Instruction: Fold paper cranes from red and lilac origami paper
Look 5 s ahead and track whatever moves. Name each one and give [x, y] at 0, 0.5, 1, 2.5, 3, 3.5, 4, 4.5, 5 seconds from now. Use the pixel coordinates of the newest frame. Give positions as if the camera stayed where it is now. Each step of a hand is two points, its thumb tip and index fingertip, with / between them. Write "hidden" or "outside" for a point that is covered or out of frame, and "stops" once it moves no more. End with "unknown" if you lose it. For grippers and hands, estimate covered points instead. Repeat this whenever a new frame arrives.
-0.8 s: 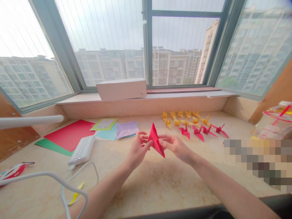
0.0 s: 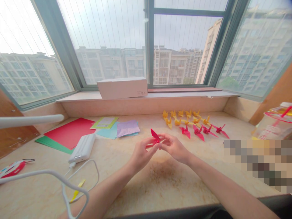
partly folded red origami paper: [155, 138] [155, 139] [157, 136] [153, 143] [155, 145] [157, 147] [155, 148] [154, 148] [157, 142]
left hand: [160, 144]/[162, 142] [162, 146]/[159, 138] [157, 141]/[155, 135] [155, 144]/[153, 134] [156, 146]/[155, 135] [155, 146]/[160, 137] [153, 148]/[158, 137] [154, 145]/[157, 137] [151, 138]/[153, 129]
right hand: [157, 145]/[155, 137] [158, 144]/[155, 135] [160, 141]/[157, 133] [159, 143]/[157, 139] [160, 144]/[159, 143] [161, 146]/[158, 140] [161, 147]/[161, 146] [160, 149]/[154, 146] [165, 141]/[158, 140]

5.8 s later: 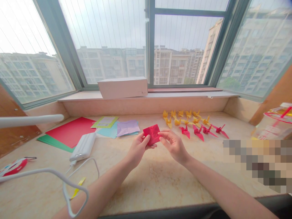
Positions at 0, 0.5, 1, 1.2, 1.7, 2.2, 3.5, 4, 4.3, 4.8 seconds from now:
partly folded red origami paper: [152, 134] [150, 134] [157, 137] [159, 135] [160, 134] [161, 134] [161, 142] [162, 143] [160, 146] [162, 144]
left hand: [152, 135]/[154, 134] [151, 134]/[150, 137] [155, 139]/[157, 140] [156, 141]/[157, 147] [156, 140]/[160, 141] [156, 139]/[160, 143] [157, 142]/[158, 140] [155, 140]/[158, 141] [158, 144]/[160, 143] [157, 141]/[161, 138]
right hand: [161, 139]/[158, 135] [158, 143]/[155, 139] [162, 136]/[160, 137] [165, 134]/[163, 136] [166, 135]/[165, 136] [165, 134]/[168, 130] [162, 139]/[163, 136] [164, 139]/[162, 136] [160, 144]/[158, 141] [165, 141]/[161, 141]

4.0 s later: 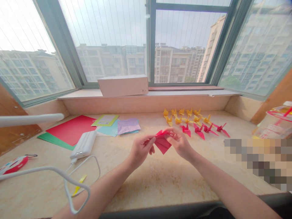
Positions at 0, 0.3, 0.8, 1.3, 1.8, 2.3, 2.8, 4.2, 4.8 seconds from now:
partly folded red origami paper: [162, 141] [161, 145] [163, 142] [164, 141] [160, 138] [163, 137] [161, 137] [159, 136] [158, 139]
left hand: [156, 138]/[159, 139] [159, 142]/[161, 141] [158, 139]/[162, 136] [158, 139]/[160, 136] [153, 134]/[155, 131] [155, 138]/[156, 136] [153, 135]/[151, 137] [155, 137]/[157, 143] [157, 138]/[158, 144]
right hand: [165, 137]/[163, 134] [161, 142]/[159, 139] [165, 139]/[162, 139] [168, 137]/[164, 140] [163, 136]/[162, 135] [165, 133]/[165, 130] [164, 134]/[163, 126] [161, 136]/[160, 133] [161, 136]/[159, 135]

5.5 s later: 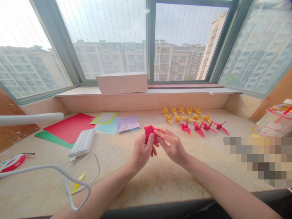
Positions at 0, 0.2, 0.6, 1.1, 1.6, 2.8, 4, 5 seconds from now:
partly folded red origami paper: [151, 134] [150, 134] [154, 135] [158, 139] [159, 140] [157, 136] [155, 134] [159, 133]
left hand: [155, 133]/[156, 139] [154, 133]/[155, 139] [156, 133]/[157, 138] [160, 138]/[160, 145] [162, 141]/[162, 147] [158, 135]/[158, 135] [150, 130]/[157, 133] [157, 136]/[158, 130]
right hand: [160, 139]/[154, 132] [159, 140]/[152, 133] [161, 133]/[158, 137] [160, 135]/[160, 138] [161, 134]/[160, 139] [164, 133]/[161, 130] [162, 138]/[161, 139] [165, 134]/[162, 134]

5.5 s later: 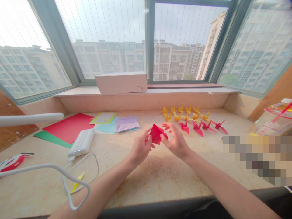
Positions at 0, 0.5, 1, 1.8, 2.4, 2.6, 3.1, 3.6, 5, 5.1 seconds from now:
partly folded red origami paper: [157, 134] [158, 135] [156, 135] [155, 138] [154, 137] [155, 138] [155, 136] [154, 144] [157, 144] [157, 146]
left hand: [153, 136]/[155, 128] [153, 137]/[156, 130] [154, 135]/[154, 130] [152, 135]/[153, 132] [149, 136]/[152, 124] [150, 139]/[157, 130] [153, 137]/[155, 132] [157, 136]/[157, 144] [157, 139]/[159, 140] [158, 140]/[160, 143]
right hand: [162, 135]/[162, 125] [162, 133]/[160, 131] [161, 134]/[161, 132] [160, 135]/[160, 133] [161, 134]/[161, 129] [161, 139]/[160, 133] [164, 133]/[164, 132] [161, 138]/[159, 140] [163, 132]/[161, 130] [162, 133]/[160, 131]

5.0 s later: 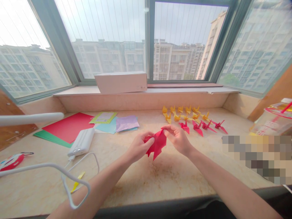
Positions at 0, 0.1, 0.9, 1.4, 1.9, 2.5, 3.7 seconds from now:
partly folded red origami paper: [157, 144] [157, 145] [155, 138] [157, 137] [156, 139] [156, 138] [161, 133]
left hand: [157, 138]/[159, 140] [158, 139]/[160, 143] [157, 134]/[159, 135] [156, 134]/[161, 134] [154, 133]/[157, 134] [152, 133]/[151, 135] [155, 134]/[156, 129]
right hand: [164, 132]/[161, 130] [162, 133]/[160, 130] [158, 135]/[157, 127] [156, 140]/[154, 132] [157, 140]/[156, 132] [158, 140]/[159, 122] [164, 132]/[160, 126]

